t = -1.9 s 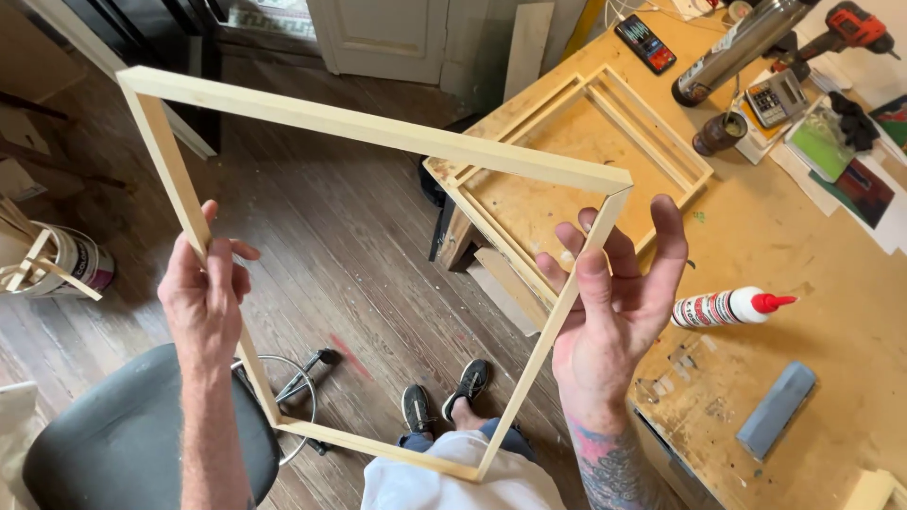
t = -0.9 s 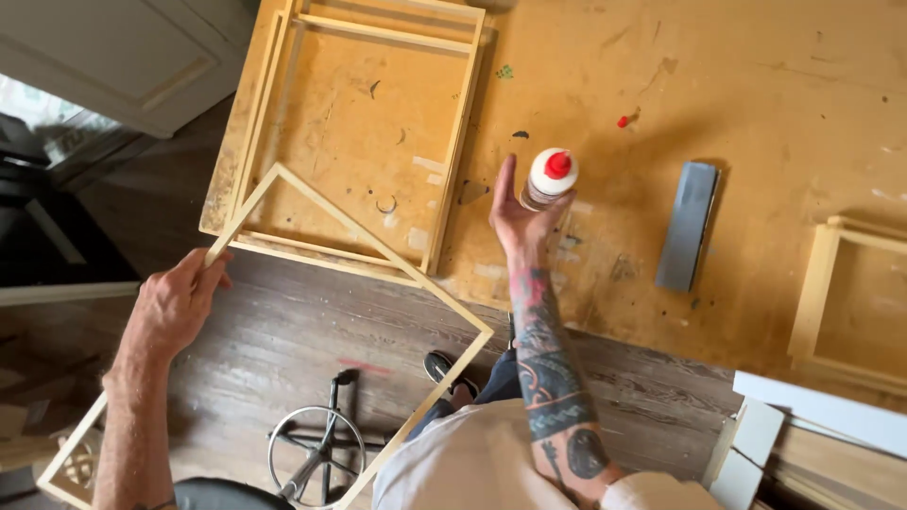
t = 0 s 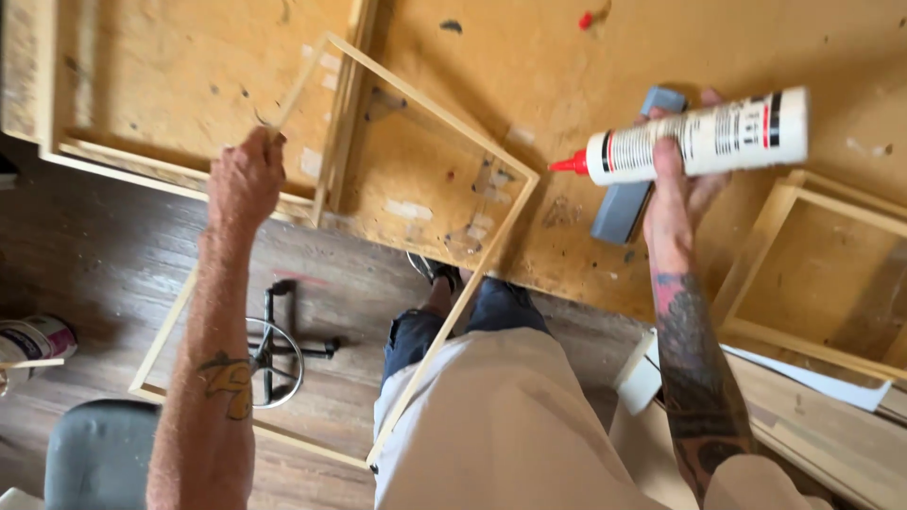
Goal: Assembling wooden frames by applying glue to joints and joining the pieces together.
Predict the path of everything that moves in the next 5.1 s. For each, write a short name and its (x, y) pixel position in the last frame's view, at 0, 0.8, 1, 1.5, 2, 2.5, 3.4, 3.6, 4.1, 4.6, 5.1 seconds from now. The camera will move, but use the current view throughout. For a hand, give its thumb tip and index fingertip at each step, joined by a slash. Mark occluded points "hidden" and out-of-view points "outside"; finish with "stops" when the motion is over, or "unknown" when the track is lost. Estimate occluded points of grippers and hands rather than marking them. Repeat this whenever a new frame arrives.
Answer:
large light wooden frame: (340, 266) (345, 272) (346, 272) (342, 267) (341, 266) (342, 265) (342, 267) (342, 267) (340, 269) (292, 337) (276, 425)
white glue bottle with red nozzle: (687, 143) (651, 146) (649, 146) (644, 146) (639, 146) (636, 147) (629, 150) (636, 147) (643, 89) (623, 76) (639, 29)
left hand: (276, 136)/(276, 150) (277, 140)/(275, 160) (277, 140)/(273, 160) (278, 140)/(272, 159) (277, 140)/(274, 158) (278, 139)/(272, 160) (277, 141)/(269, 162) (276, 141)/(269, 163) (266, 148)/(265, 163) (183, 199)/(199, 213) (138, 327)/(161, 317)
right hand: (664, 137)/(709, 100) (621, 147)/(657, 104) (615, 150)/(657, 101) (607, 152)/(653, 99) (601, 156)/(647, 96) (594, 155)/(647, 93) (587, 162)/(635, 94) (594, 159)/(652, 91) (616, 126)/(629, 85) (595, 78)/(585, 72) (430, 338)/(394, 245)

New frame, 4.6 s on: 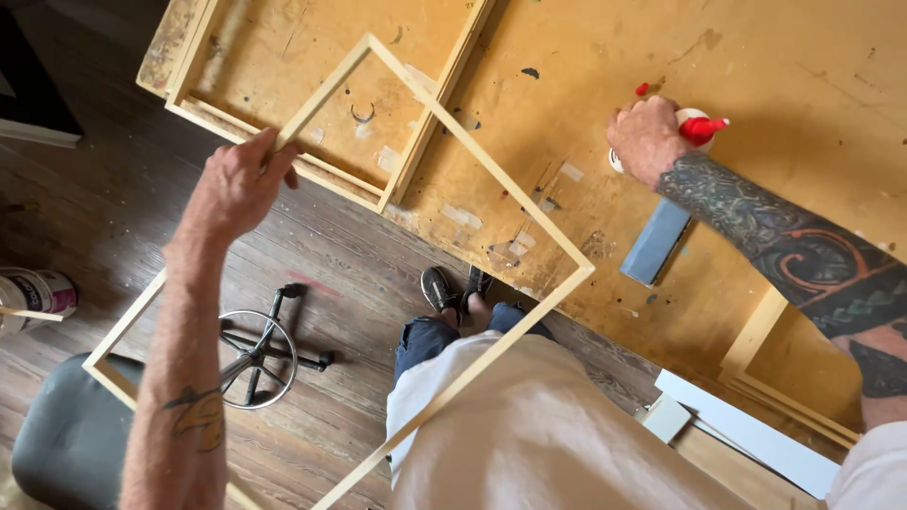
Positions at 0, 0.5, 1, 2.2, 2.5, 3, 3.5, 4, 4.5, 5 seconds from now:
large light wooden frame: (340, 297) (303, 379) (285, 394) outside (67, 508) (80, 385) (17, 469) outside outside outside
white glue bottle with red nozzle: (663, 140) (666, 116) stops
left hand: (289, 152)/(293, 169) (215, 253)/(232, 252) (386, 426)/(361, 363) outside outside (215, 460)/(219, 454) (206, 416)/(179, 418) (187, 436)/(183, 442) (188, 445)/(166, 458) (203, 453)/(141, 448)
right hand: (640, 135)/(632, 130) (487, 299)/(465, 220) (441, 336)/(426, 261) outside/(323, 472) outside/(365, 458) (278, 462)/(234, 395) outside outside outside/(17, 506) outside

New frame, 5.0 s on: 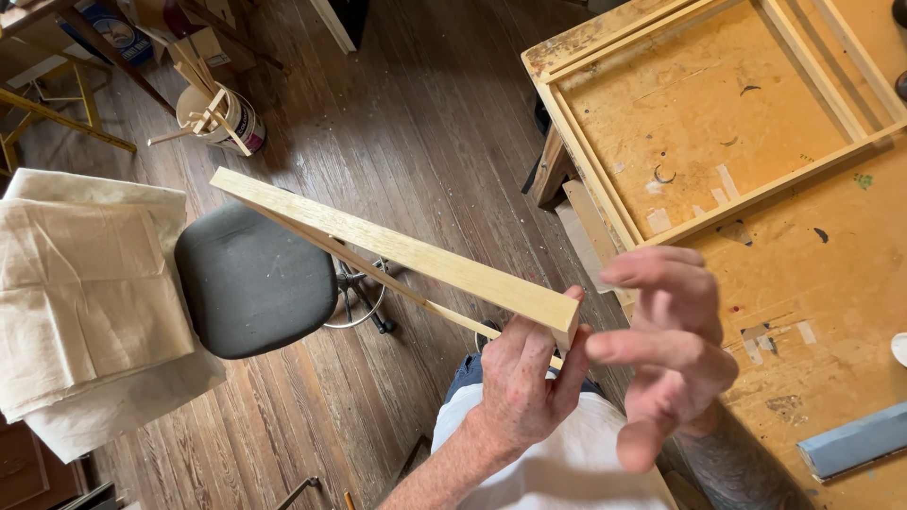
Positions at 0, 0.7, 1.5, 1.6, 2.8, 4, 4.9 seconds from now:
large light wooden frame: (404, 266) (406, 274) (409, 268) (411, 269) (407, 263) (392, 271) (419, 291)
left hand: (584, 336)/(573, 302) (583, 342)/(577, 324) (590, 340)/(583, 332) (591, 342)/(582, 299) (585, 325)/(576, 288) (510, 291)/(489, 267) (222, 254)/(269, 239)
right hand: (636, 460)/(598, 344) (598, 473)/(583, 314) (580, 460)/(589, 325) (592, 464)/(602, 332) (627, 463)/(657, 374) (642, 248)/(626, 165) (626, 340)/(713, 274)

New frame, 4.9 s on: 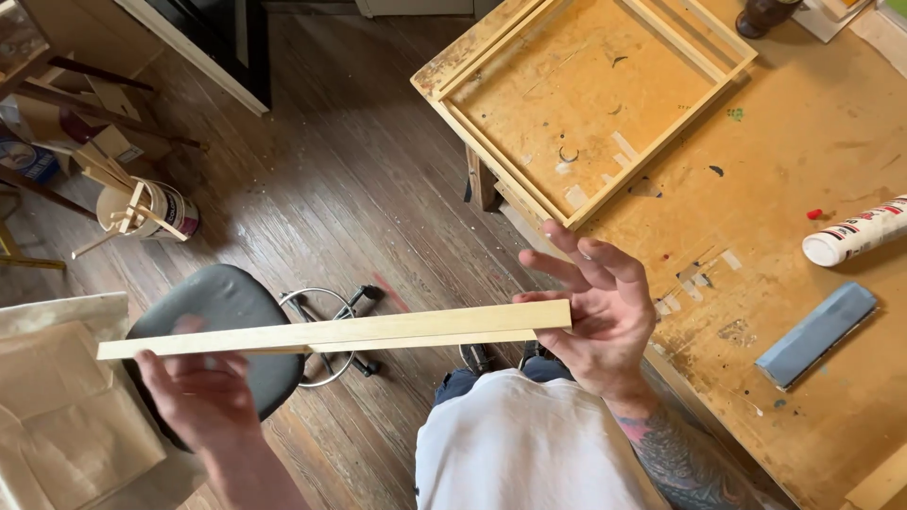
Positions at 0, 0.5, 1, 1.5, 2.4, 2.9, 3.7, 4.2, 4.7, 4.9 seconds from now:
large light wooden frame: (340, 333) (319, 382) (344, 367) (350, 357) (508, 336) (501, 339) (491, 344) (378, 337) (301, 305) (292, 300)
white glue bottle with red nozzle: (860, 232) (860, 232) (860, 232) (860, 232) (860, 232) (866, 234) outside (858, 222) (752, 259) (735, 267)
left hand: (142, 353)/(192, 324) (547, 361)/(510, 298) (584, 382)/(531, 307) (589, 368)/(536, 297) (519, 331)/(505, 282) unknown
right hand: (534, 323)/(582, 243) (545, 362)/(606, 274) (581, 430)/(608, 340) (741, 485)/(722, 312) (820, 284)/(782, 235) (835, 266)/(803, 248) outside outside (886, 290)/(840, 167) (861, 322)/(815, 187)

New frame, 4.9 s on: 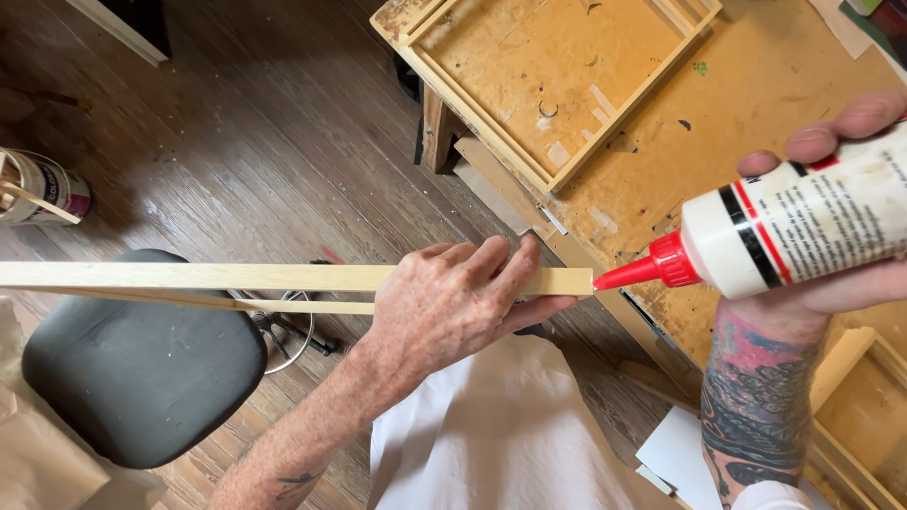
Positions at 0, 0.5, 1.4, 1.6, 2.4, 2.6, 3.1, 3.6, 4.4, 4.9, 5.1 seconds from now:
large light wooden frame: (298, 288) (288, 270) (298, 259) (302, 257) (390, 231) (408, 219) (415, 201) (391, 206) (380, 209) (387, 205) (387, 205)
white glue bottle with red nozzle: (801, 217) (799, 216) (806, 223) (809, 224) (769, 208) (758, 217) (778, 187) stops
left hand: (573, 299)/(521, 251) (562, 287)/(509, 237) (573, 283)/(519, 237) (573, 283)/(523, 234) (571, 283)/(556, 227) (587, 272)/(571, 215) (606, 253)/(574, 194) (617, 266)/(582, 201) stops
right hand: outside/(872, 132) outside/(862, 118) (897, 281)/(871, 126) (897, 284)/(874, 125) (749, 222)/(758, 199) (734, 213)/(732, 214) (668, 194)/(651, 157) (687, 289)/(630, 236) (666, 333)/(639, 253) (771, 288)/(641, 241) (793, 314)/(667, 276)

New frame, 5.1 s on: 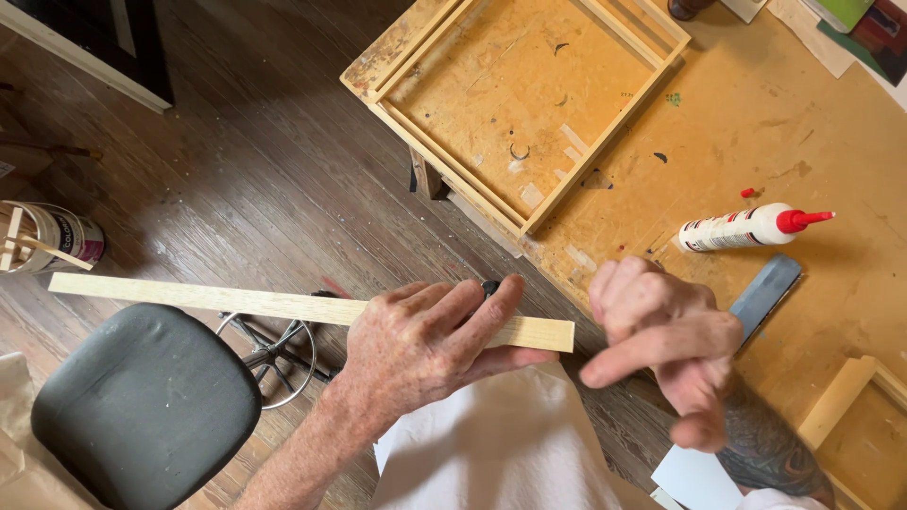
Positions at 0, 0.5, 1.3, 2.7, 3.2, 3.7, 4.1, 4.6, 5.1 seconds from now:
large light wooden frame: (315, 309) (336, 316) (351, 319) (422, 304) (409, 308) (404, 313) (403, 314) (412, 319) (371, 266)
left hand: (549, 356)/(508, 287) (529, 318)/(503, 255) (528, 195)/(465, 190) (598, 218)/(541, 204) (590, 217)/(533, 207) (590, 219)/(530, 210) (588, 221)/(534, 209) (577, 222)/(524, 212) (233, 188)/(250, 199)
right hand: (690, 434)/(590, 371) (583, 346)/(600, 270) (549, 204)/(598, 138) (620, 226)/(625, 173) (617, 242)/(621, 189) (613, 220)/(618, 176) (608, 193)/(622, 136) (632, 186)/(649, 143) (671, 308)/(665, 195)

